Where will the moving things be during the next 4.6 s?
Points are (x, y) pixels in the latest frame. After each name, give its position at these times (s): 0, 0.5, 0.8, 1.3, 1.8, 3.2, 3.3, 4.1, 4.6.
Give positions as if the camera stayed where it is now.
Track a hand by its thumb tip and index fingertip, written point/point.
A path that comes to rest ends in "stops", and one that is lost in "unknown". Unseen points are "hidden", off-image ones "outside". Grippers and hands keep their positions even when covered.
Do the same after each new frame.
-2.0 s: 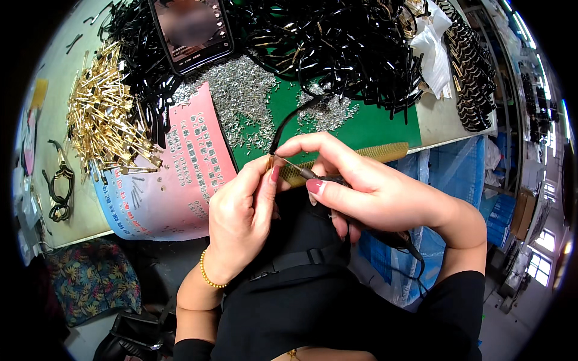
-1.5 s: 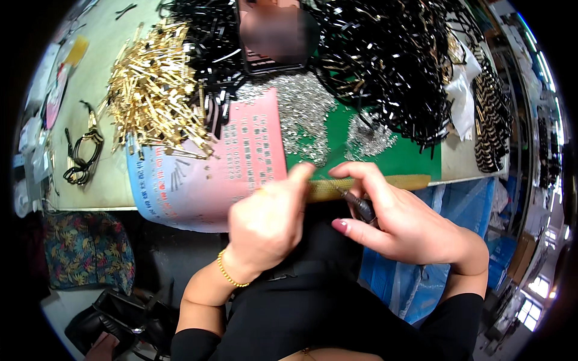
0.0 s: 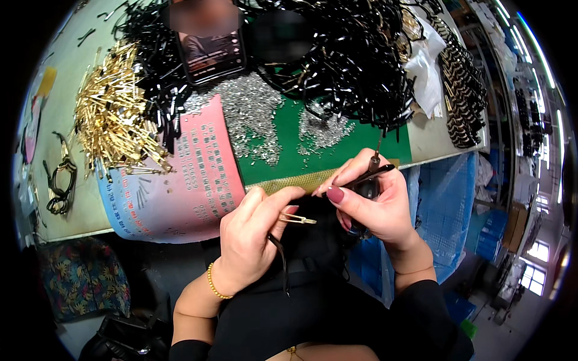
black corded electric screwdriver: (366, 190) (349, 194) (342, 178) (317, 165) (320, 196) outside outside hidden hidden
black and gold temple arm: (278, 247) (259, 246) (237, 263) (228, 238) (253, 225) (176, 240) (169, 242) (203, 233) (126, 178)
black and gold temple arm: (363, 178) (335, 189) (281, 181) (230, 153) (257, 144) (160, 151) (150, 155) (210, 131) (125, 152)
left hand: (291, 211)/(296, 190) (298, 218)/(308, 224) (263, 213)/(266, 211) (244, 190)/(248, 180) (255, 183)/(256, 169) (171, 180)/(175, 158) (165, 182)/(166, 158) (213, 168)/(218, 157) (164, 154)/(168, 139)
right hand: (329, 193)/(335, 184) (310, 203)/(313, 192) (334, 186)/(330, 160) (336, 173)/(311, 152) (297, 198)/(275, 171) outside outside (322, 184)/(297, 158) (327, 181)/(298, 153)

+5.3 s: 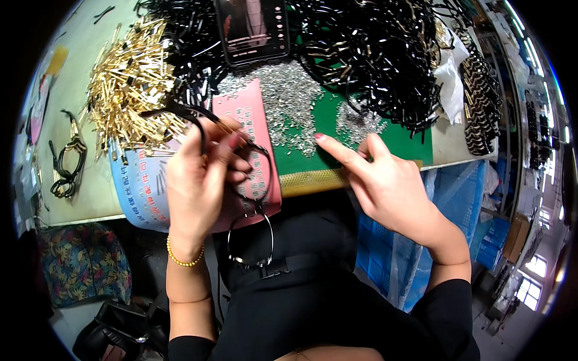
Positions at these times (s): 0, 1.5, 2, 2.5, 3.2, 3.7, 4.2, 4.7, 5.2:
black corded electric screwdriver: hidden (314, 164) (310, 163) (301, 150) hidden hidden hidden hidden (380, 162)
black and gold temple arm: (199, 128) (226, 135) (232, 138) (216, 112) (152, 212) (226, 252) (212, 244) (217, 235) (221, 238)
black and gold temple arm: (204, 113) (235, 112) (244, 118) (233, 96) (189, 62) (171, 54) (179, 38) (168, 49) (167, 47)
black eyeglass frame: (257, 208) (263, 218) (265, 218) (261, 193) (233, 165) (236, 133) stops
left hand: (229, 140)/(232, 129) (245, 147)/(245, 138) (245, 146)/(251, 141) (237, 122)/(239, 110) (162, 202)/(159, 191) (248, 213)/(239, 215) (235, 202)/(233, 204) (233, 199)/(233, 197) (235, 200)/(236, 198)
right hand: (354, 179)/(321, 143) (318, 178)/(272, 156) (311, 175)/(276, 153) (311, 157)/(300, 130) (360, 172)/(326, 138) (330, 202)/(285, 174) (315, 200)/(273, 179) (310, 204)/(271, 181) (294, 193)/(273, 175)

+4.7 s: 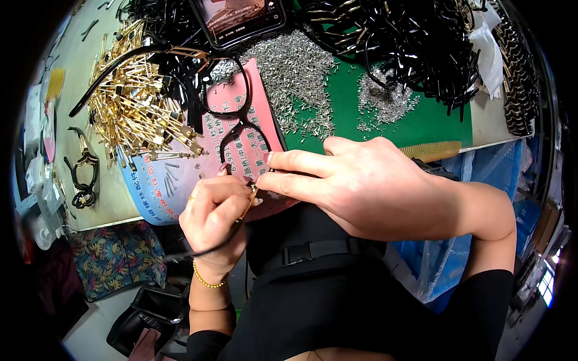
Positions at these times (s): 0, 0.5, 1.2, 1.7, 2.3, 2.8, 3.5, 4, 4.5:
black corded electric screwdriver: hidden (412, 148) (380, 163) (389, 164) (424, 53) (495, 94) (415, 167) (408, 157) (399, 147)
black eyeglass frame: (243, 119) (244, 117) (80, 188) (82, 176) stops
black and gold temple arm: hidden hidden hidden hidden hidden hidden (380, 161) (323, 142) (332, 119)
left hand: (247, 193)/(243, 195) (249, 193)/(246, 195) (98, 158)/(89, 160) (132, 155)/(119, 156) (110, 150)/(108, 150) (132, 162)/(135, 149) (324, 192)/(330, 183) (310, 186)/(317, 171) (334, 169)/(335, 148)
right hand: (332, 196)/(284, 174) (312, 185)/(286, 167) (363, 170)/(353, 156) (358, 181)/(345, 155) (418, 64)/(435, 64) (475, 84)/(481, 83) (373, 163)/(381, 157) (398, 165)/(394, 139) (405, 150)/(382, 121)

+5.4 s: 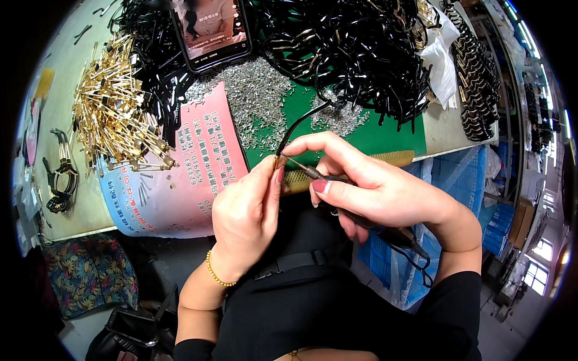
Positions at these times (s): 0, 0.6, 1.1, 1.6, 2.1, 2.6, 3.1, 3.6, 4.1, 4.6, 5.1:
black corded electric screwdriver: (352, 203) (376, 171) (366, 175) (348, 178) (342, 190) (362, 222) (165, 99) (181, 117) (231, 123) (352, 190) (330, 235)
black and gold temple arm: (288, 134) (347, 163) (280, 151) (274, 150) (276, 140) (293, 152) (122, 185) (173, 192) (155, 242) (251, 260) (273, 276)
black and gold temple arm: hidden hidden hidden hidden hidden hidden hidden (188, 139) (201, 126) (302, 198) (302, 230)
left hand: (277, 174)/(276, 158) (326, 196)/(332, 194) (276, 186)/(285, 181) (272, 185)/(278, 177) (274, 179)/(280, 169) (280, 182)/(279, 164) (129, 174)/(123, 162) (155, 172)/(148, 171) (155, 176)/(156, 155) (272, 215)/(277, 203) (269, 237)/(285, 218)
right hand: (322, 184)/(297, 155) (345, 173)/(335, 163) (352, 184)/(347, 161) (353, 183)/(331, 159) (332, 194)/(307, 164) (323, 200)/(305, 166) (192, 119)/(198, 111) (198, 126)/(208, 121) (220, 144)/(214, 122) (317, 210)/(296, 195) (325, 242)/(317, 221)

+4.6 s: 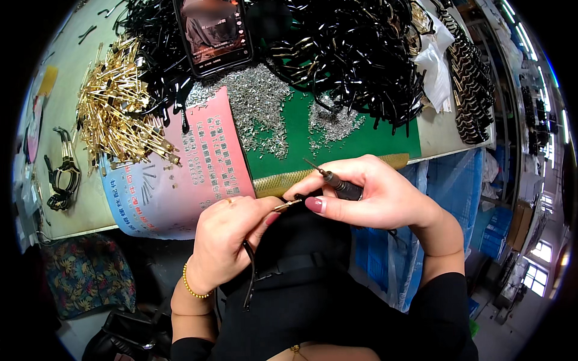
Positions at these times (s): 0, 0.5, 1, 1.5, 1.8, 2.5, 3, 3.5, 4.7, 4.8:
black corded electric screwdriver: (347, 190) (327, 233) (341, 178) (340, 171) (328, 163) (334, 193) (352, 218) (394, 37) (467, 0) (447, 44)
black and gold temple arm: (251, 257) (272, 273) (237, 246) (221, 225) (221, 228) (227, 226) (275, 241) (128, 183) (134, 210) (133, 230)
black and gold temple arm: (300, 198) (300, 228) (265, 156) (256, 153) (257, 153) (269, 141) (282, 152) (118, 116) (116, 143) (109, 164)
left hand: (271, 215)/(276, 202) (268, 236)/(283, 217) (266, 190)/(267, 185) (258, 185)/(264, 185) (259, 186)/(264, 185) (266, 178)/(270, 164) (268, 186)/(271, 163) (146, 144)/(152, 127) (141, 159)/(153, 146) (139, 171)/(152, 156)
right hand: (314, 208)/(294, 194) (322, 240)/(314, 220) (348, 180)/(327, 157) (348, 177)/(325, 155) (348, 175)/(325, 153) (315, 193)/(289, 165) (311, 201)/(303, 168) (380, 33)/(396, 19) outside outside/(414, 17)

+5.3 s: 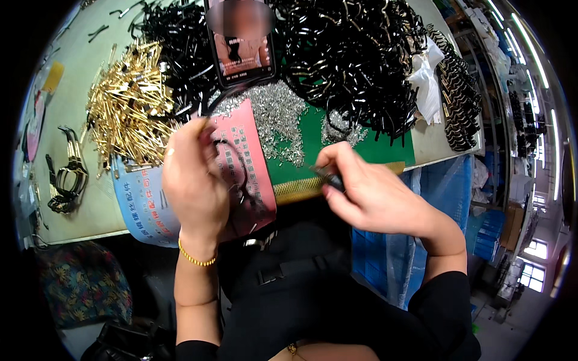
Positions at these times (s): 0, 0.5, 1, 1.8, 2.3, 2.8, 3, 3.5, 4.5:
black corded electric screwdriver: (335, 182) (337, 173) (338, 171) (338, 169) (334, 177) (306, 179) (306, 179) (308, 172) (306, 164)
black and gold temple arm: (152, 216) (149, 202) (150, 160) (168, 143) (217, 147) (225, 154) (236, 187) (234, 145) (207, 110)
black and gold temple arm: (217, 102) (138, 129) (140, 142) (157, 118) (216, 135) (228, 143) (251, 161) (240, 134) (217, 101)
black eyeglass frame: (244, 191) (241, 181) (242, 180) (247, 189) (257, 224) (257, 221) (258, 224) (259, 222) (245, 182)
left hand: (200, 137)/(202, 125) (163, 151)/(170, 134) (178, 146)/(179, 131) (196, 139)/(198, 125) (235, 162)/(237, 150) (240, 166)/(244, 158) (242, 176)/(247, 164) (246, 162)/(245, 158) (223, 129)/(224, 121)
right hand: (326, 191)/(315, 167) (332, 185)/(301, 164) (335, 185)/(304, 160) (336, 183)/(304, 160) (327, 195)/(284, 169) (312, 194)/(272, 176) (313, 194)/(273, 176) (310, 184)/(265, 167) (315, 171)/(301, 154)

